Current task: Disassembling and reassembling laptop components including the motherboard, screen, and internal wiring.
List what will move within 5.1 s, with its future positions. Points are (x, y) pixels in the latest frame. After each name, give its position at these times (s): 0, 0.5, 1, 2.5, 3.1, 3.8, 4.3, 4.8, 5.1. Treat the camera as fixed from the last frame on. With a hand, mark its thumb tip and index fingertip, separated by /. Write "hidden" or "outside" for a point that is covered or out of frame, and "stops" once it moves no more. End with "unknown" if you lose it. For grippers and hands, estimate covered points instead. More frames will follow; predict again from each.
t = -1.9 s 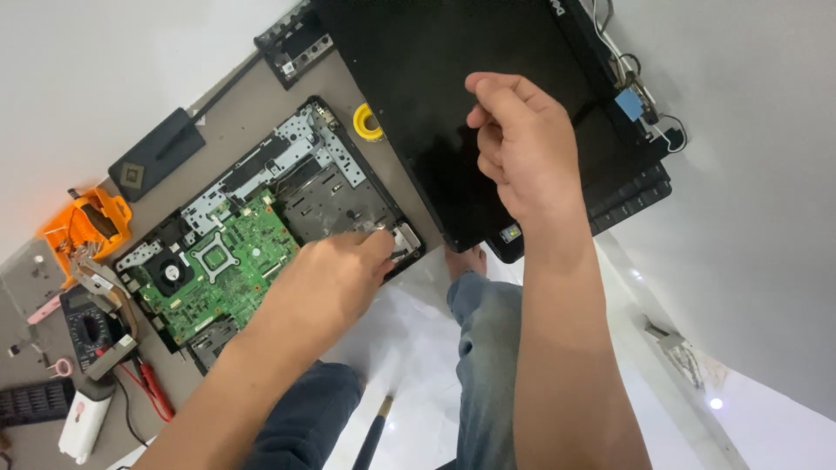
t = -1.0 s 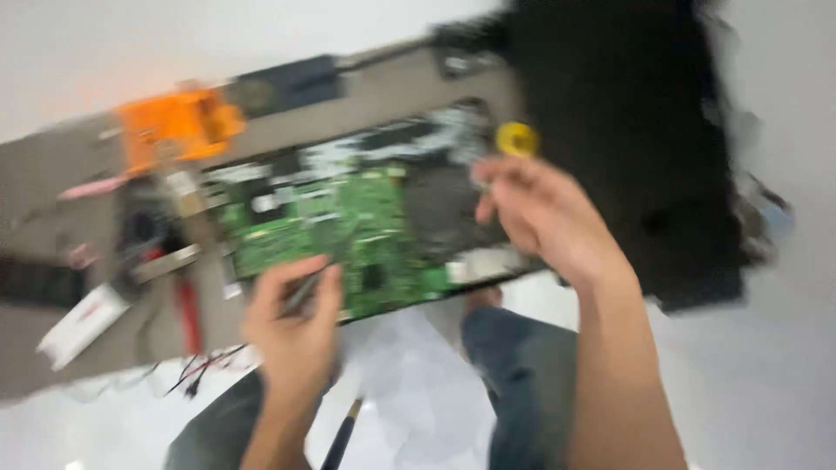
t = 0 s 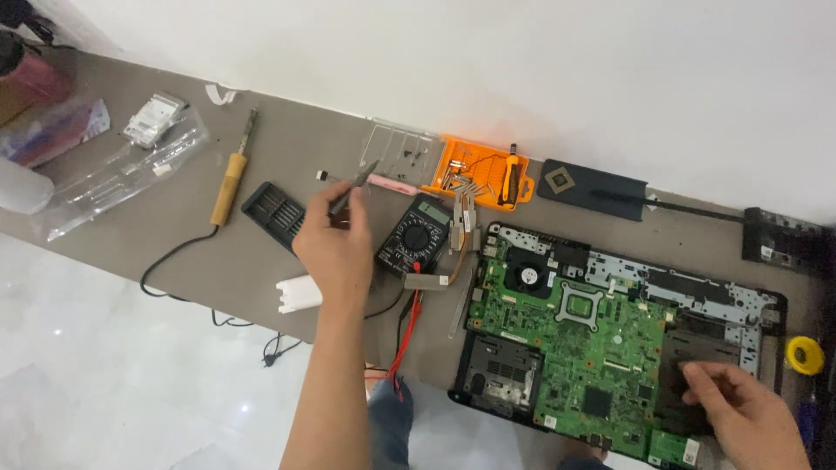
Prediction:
gray precision screwdriver: (350, 191) (364, 169) (384, 175) (360, 169) (655, 300) (670, 313) (670, 327) (685, 342) (690, 347)
left hand: (355, 195)/(346, 189) (373, 170)/(367, 161) (390, 179)/(386, 164) (349, 167)/(356, 177) (657, 289)/(654, 291) (670, 308)/(667, 301) (691, 327)/(685, 316) (694, 343)/(693, 330) (701, 354)/(695, 337)
right hand: (696, 376)/(690, 385) (695, 383)/(694, 389) (692, 382)/(690, 388) (710, 373)/(694, 372) (685, 395)/(671, 367) (731, 383)/(717, 367) (768, 381)/(747, 358) (784, 384)/(771, 361) (781, 384)/(767, 360)

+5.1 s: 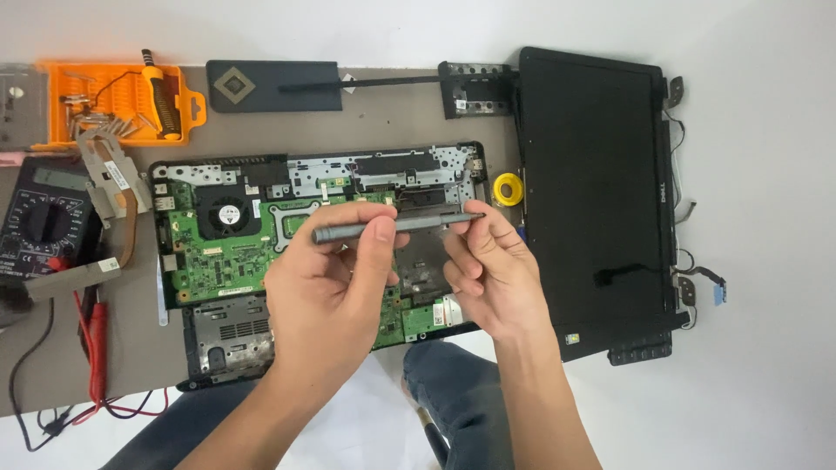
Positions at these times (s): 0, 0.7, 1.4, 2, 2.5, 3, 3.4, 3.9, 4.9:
gray precision screwdriver: (395, 225) (428, 259) (459, 291) (472, 305) (458, 309) (447, 310) (468, 304) (490, 313) (469, 320)
left hand: (388, 235)/(383, 216) (400, 254)/(384, 244) (380, 265)/(344, 207) (305, 237)/(275, 232) (309, 236)/(278, 239) (293, 237)/(268, 235) (307, 247)/(289, 247) (404, 317)/(404, 317) (402, 318)/(409, 312)
right hand: (484, 224)/(469, 205) (479, 259)/(449, 210) (486, 302)/(499, 291) (485, 316)/(501, 298) (470, 320)/(491, 308) (452, 324)/(448, 299) (493, 307)/(484, 293) (502, 326)/(502, 313) (476, 335)/(470, 310)

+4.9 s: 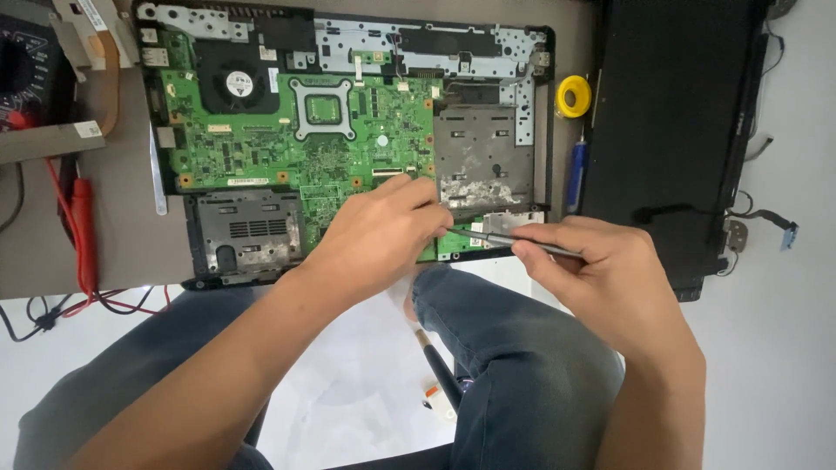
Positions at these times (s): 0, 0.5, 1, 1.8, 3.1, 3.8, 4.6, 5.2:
gray precision screwdriver: (515, 242) (514, 240) (502, 242) (496, 240) (501, 235) (519, 240) (533, 238) (533, 237)
left hand: (430, 234)/(440, 228) (432, 229)/(438, 227) (431, 232)/(439, 229) (439, 230)/(435, 228) (352, 161)/(363, 147) (422, 240)/(426, 236) (432, 243)/(436, 236) (433, 244)/(436, 236)
right hand: (522, 258)/(517, 231) (516, 255)/(512, 229) (508, 256)/(501, 231) (492, 250)/(500, 237) (500, 243)/(498, 224) (531, 251)/(539, 232) (547, 239)/(552, 223) (549, 234)/(552, 224)

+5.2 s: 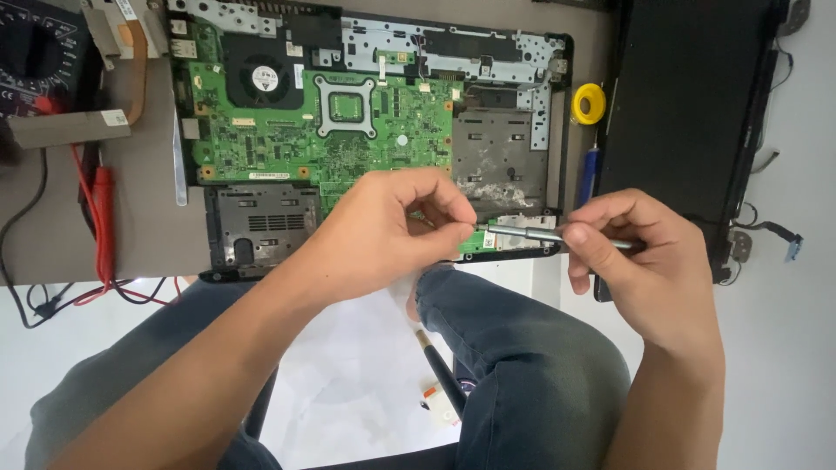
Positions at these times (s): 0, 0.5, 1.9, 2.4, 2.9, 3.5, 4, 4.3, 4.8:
gray precision screwdriver: (555, 236) (552, 236) (554, 235) (527, 242) (522, 239) (518, 241) (510, 235) stops
left hand: (462, 239)/(465, 232) (458, 238)/(463, 227) (404, 184)/(405, 162) (394, 173)/(391, 162) (397, 173)/(395, 162) (391, 167)/(389, 155) (383, 160)/(381, 142) (384, 158)/(381, 145) (383, 153)/(383, 138)
right hand: (572, 233)/(574, 224) (564, 243)/(568, 227) (555, 243)/(555, 225) (529, 250)/(526, 230) (523, 247)/(524, 225) (502, 245)/(510, 218) (505, 247)/(512, 213) (481, 242)/(500, 219) (503, 225)/(518, 194)

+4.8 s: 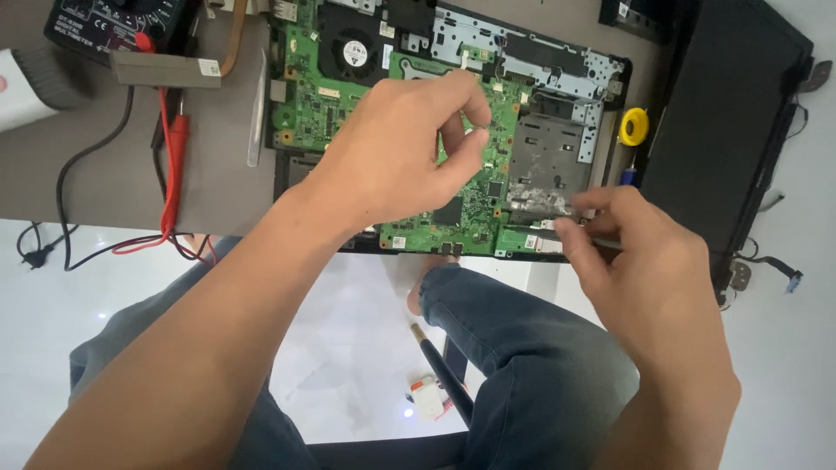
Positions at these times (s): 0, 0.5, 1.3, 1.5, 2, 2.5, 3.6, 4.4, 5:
gray precision screwdriver: (567, 238) (565, 239) (560, 237) (564, 238) (558, 231) (572, 244) (571, 241) (554, 122) (177, 92)
left hand: (470, 144)/(474, 129) (468, 138)/(473, 122) (467, 128)/(470, 114) (464, 129)/(471, 114) (460, 128)/(466, 107) (467, 127)/(471, 117) (466, 123)/(471, 111) (429, 94)/(425, 96) (203, 115)/(182, 145)
right hand: (564, 232)/(583, 204) (552, 256)/(569, 196) (566, 218)/(588, 179) (562, 245)/(585, 177) (556, 222)/(584, 180) (557, 260)/(576, 180) (563, 248)/(557, 228) (558, 142)/(535, 117) (547, 121)/(518, 106)

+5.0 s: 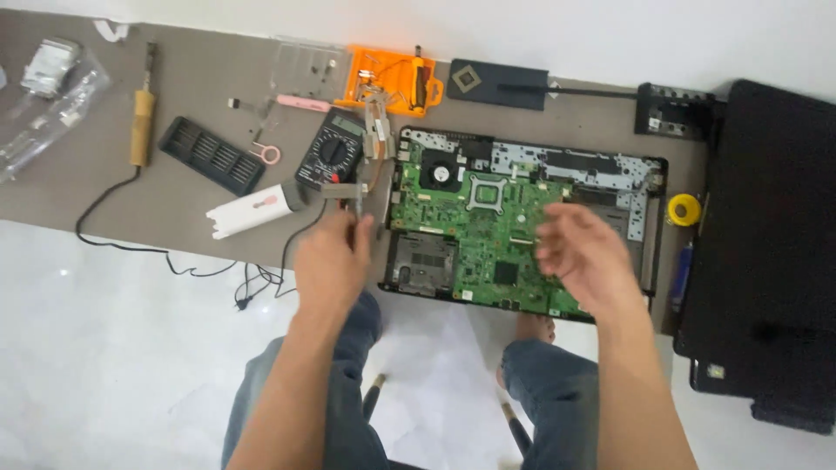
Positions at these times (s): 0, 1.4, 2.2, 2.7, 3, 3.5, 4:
left hand: (368, 219)/(354, 234) (414, 197)/(408, 176) (386, 196)/(391, 194) (386, 197)/(393, 189) stops
right hand: (567, 215)/(548, 208) (616, 222)/(587, 252) (418, 185)/(415, 180) (411, 181)/(409, 184) stops

